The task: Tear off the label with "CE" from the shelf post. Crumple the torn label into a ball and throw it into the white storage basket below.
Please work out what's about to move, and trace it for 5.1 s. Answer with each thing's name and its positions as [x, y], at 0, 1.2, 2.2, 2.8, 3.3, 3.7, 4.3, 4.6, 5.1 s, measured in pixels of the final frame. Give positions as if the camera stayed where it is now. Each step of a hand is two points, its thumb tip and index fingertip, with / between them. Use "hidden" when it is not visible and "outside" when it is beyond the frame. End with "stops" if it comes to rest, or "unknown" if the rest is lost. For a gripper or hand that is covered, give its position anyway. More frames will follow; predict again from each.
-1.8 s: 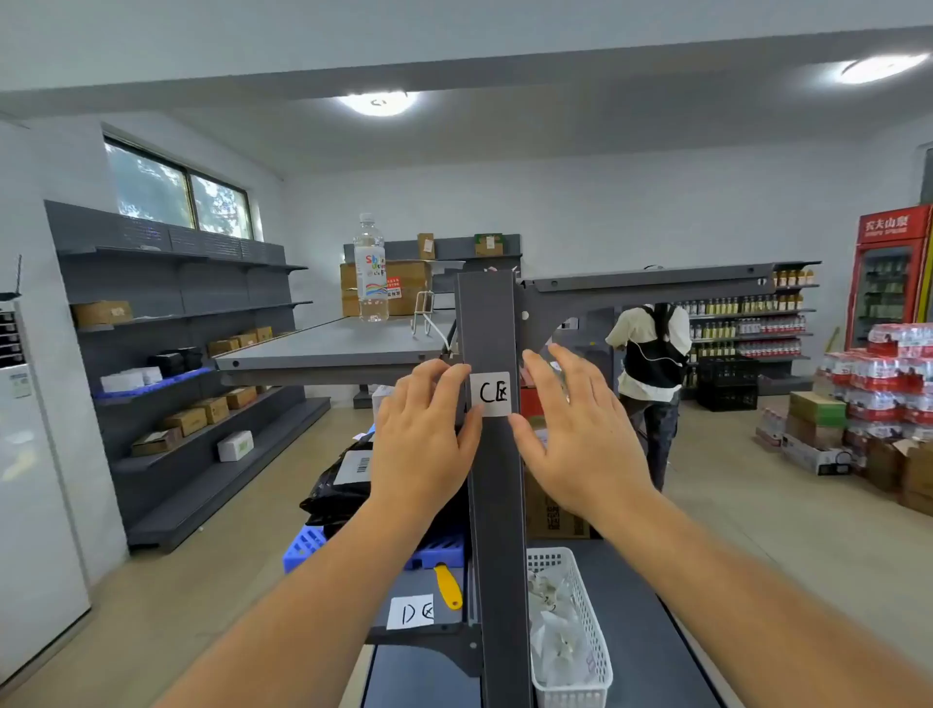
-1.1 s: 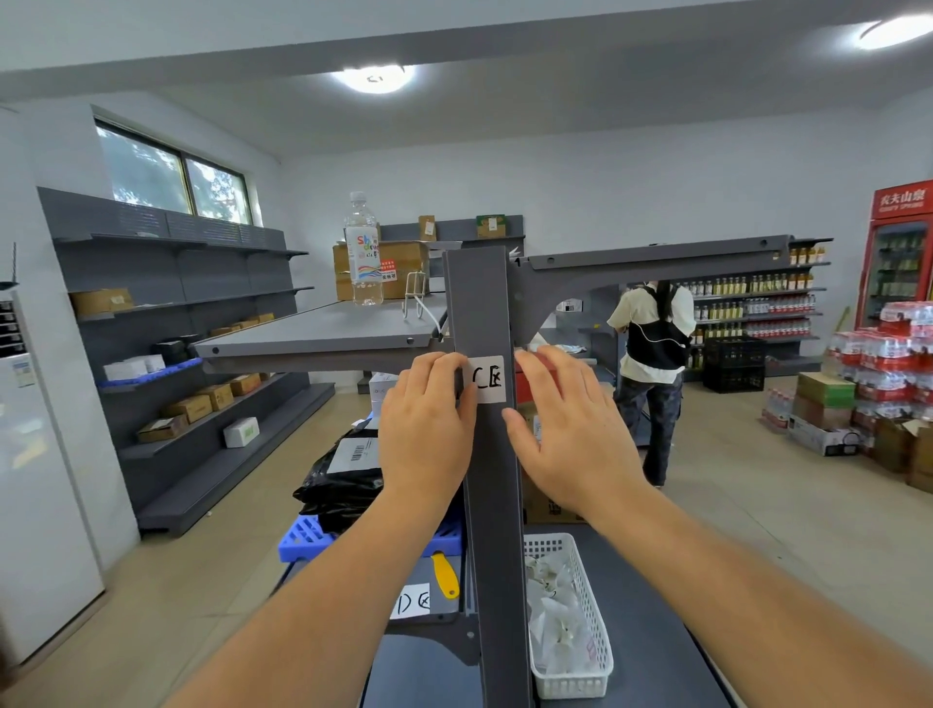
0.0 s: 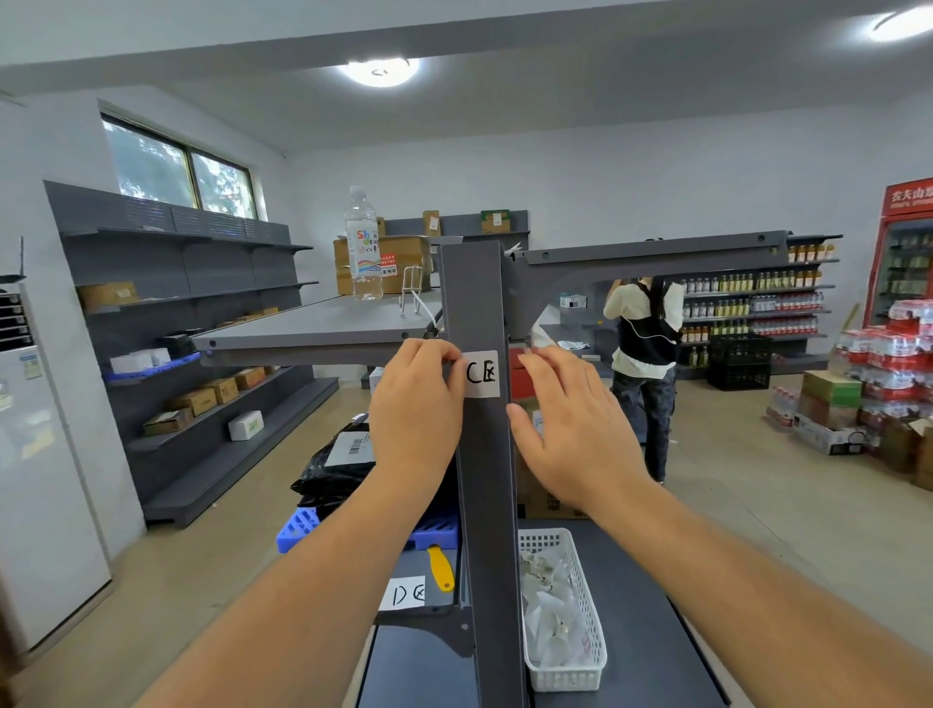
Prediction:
white label marked CE: [480, 374] [489, 396] [533, 416] [548, 428] [551, 456] hidden hidden hidden hidden
white label marked DE: [402, 593] [402, 593] [402, 593] [402, 593] [402, 593] [402, 593] [402, 593] [406, 592] [438, 572]
left hand: [459, 359]/[455, 358] [468, 408]/[470, 421] [529, 410]/[524, 416] [543, 431]/[551, 430] [534, 461]/[555, 447] [428, 495]/[442, 481] [384, 574]/[392, 554] [402, 604]/[403, 584] [406, 589]/[412, 582]
right hand: [516, 407]/[531, 361] [536, 373]/[514, 382] [540, 413]/[537, 418] [552, 428]/[546, 429] [556, 455]/[555, 460] [570, 539]/[568, 555] [563, 546]/[553, 558] [555, 538]/[544, 549] [525, 548]/[521, 575]

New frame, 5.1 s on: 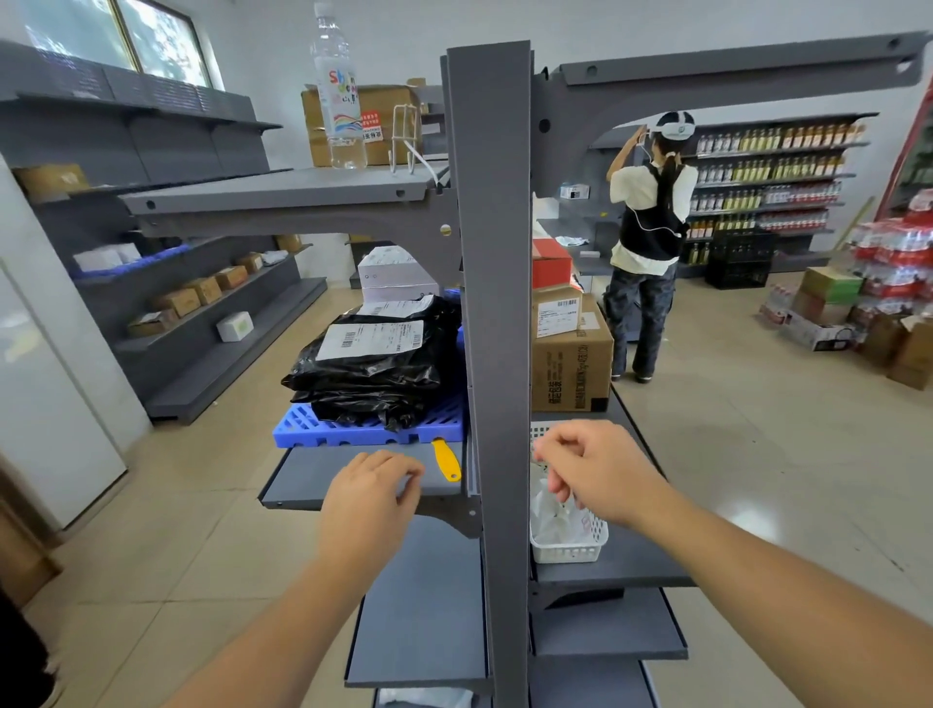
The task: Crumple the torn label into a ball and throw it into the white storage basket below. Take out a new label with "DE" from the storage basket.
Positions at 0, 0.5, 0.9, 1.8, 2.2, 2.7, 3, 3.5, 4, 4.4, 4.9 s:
white label marked DE: [447, 465] [498, 439] [515, 419] [553, 404] [563, 411] [544, 407] [537, 417] [543, 415] [609, 385] [662, 381] [702, 406]
white label backing film: hidden hidden hidden hidden hidden hidden hidden hidden [593, 403] [621, 422] [596, 508]
left hand: [413, 481]/[418, 475] [474, 441]/[478, 443] [474, 412]/[478, 393] [496, 400]/[515, 411] [510, 407]/[534, 421] [514, 395]/[533, 407] [509, 392]/[523, 407] [526, 393]/[536, 409] [563, 425]/[577, 440] [585, 457]/[600, 471] [595, 520]/[621, 534]
right hand: [541, 441]/[537, 468] [503, 418]/[481, 446] [514, 405]/[503, 429] [531, 384]/[533, 400] [534, 393]/[534, 408] [522, 386]/[525, 375] [530, 382]/[524, 393] [540, 378]/[535, 394] [623, 361]/[617, 380] [684, 362]/[672, 380] [733, 388]/[724, 409]

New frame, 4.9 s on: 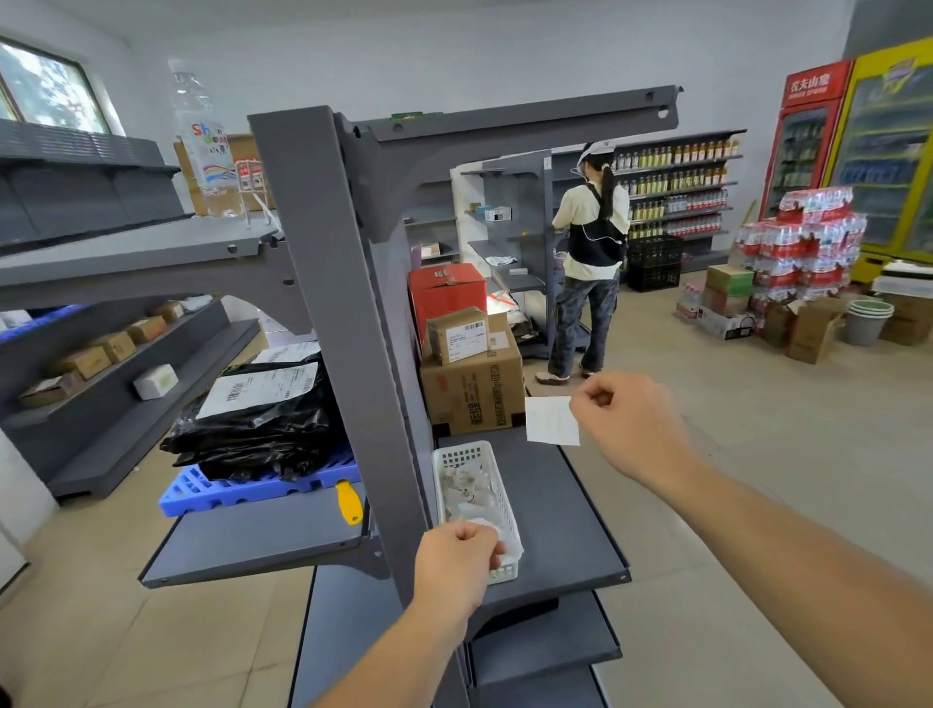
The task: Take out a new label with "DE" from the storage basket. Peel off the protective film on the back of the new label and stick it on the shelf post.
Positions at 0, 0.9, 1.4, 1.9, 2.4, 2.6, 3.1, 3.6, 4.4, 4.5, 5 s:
white label marked DE: [553, 420] [603, 452] [549, 442] [450, 392] [364, 358] [353, 353] [332, 312] [333, 297] stops
left hand: [484, 542]/[508, 552] [480, 509]/[488, 513] [539, 463]/[545, 464] [468, 405]/[457, 392] [326, 354]/[338, 347] [314, 349]/[327, 342] [300, 314]/[293, 302] [301, 293]/[276, 275] [301, 289]/[286, 282] [301, 289]/[286, 284] [296, 281]/[300, 278]
right hand: [584, 398]/[579, 419] [630, 431]/[629, 450] [580, 422]/[574, 440] [466, 385]/[451, 403] [409, 343]/[399, 351] [393, 339]/[384, 354] [372, 298]/[362, 314] [375, 288]/[375, 303] [373, 287]/[376, 305] [373, 288]/[376, 304] [361, 273]/[371, 291]

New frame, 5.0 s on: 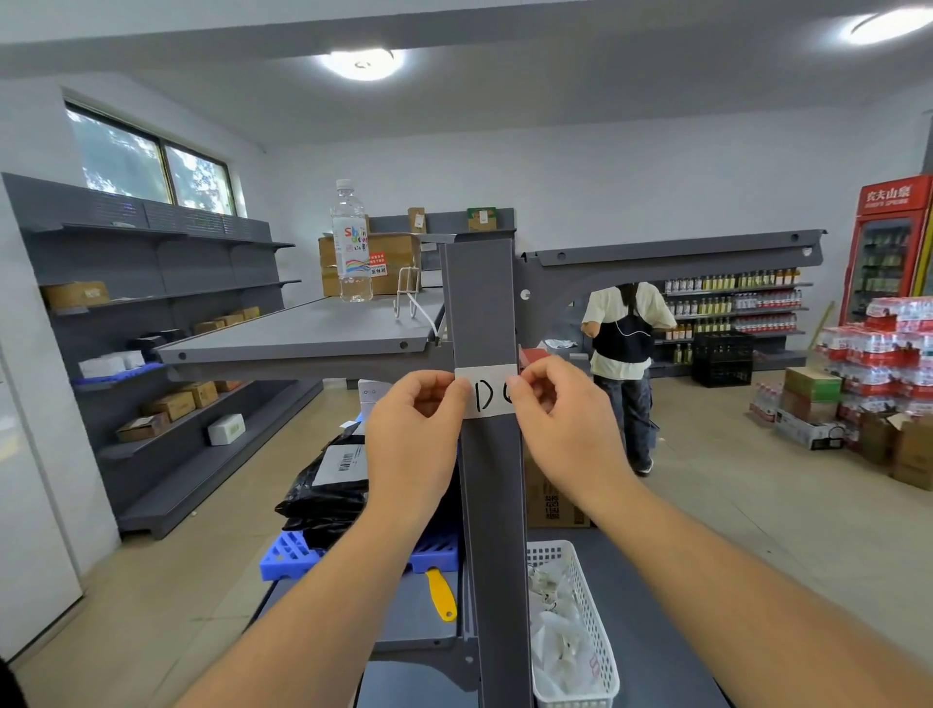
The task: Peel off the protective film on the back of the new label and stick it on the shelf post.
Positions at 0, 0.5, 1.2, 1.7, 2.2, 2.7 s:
left hand: [458, 379]/[461, 376] [452, 362]/[461, 385] [467, 391]/[468, 388] [449, 365]/[458, 389] [472, 403]/[468, 402] [449, 412]/[462, 395]
right hand: [513, 375]/[518, 392] [518, 357]/[512, 385] [527, 380]/[512, 395] [514, 367]/[507, 395] [508, 404]/[515, 412] [527, 406]/[517, 411]

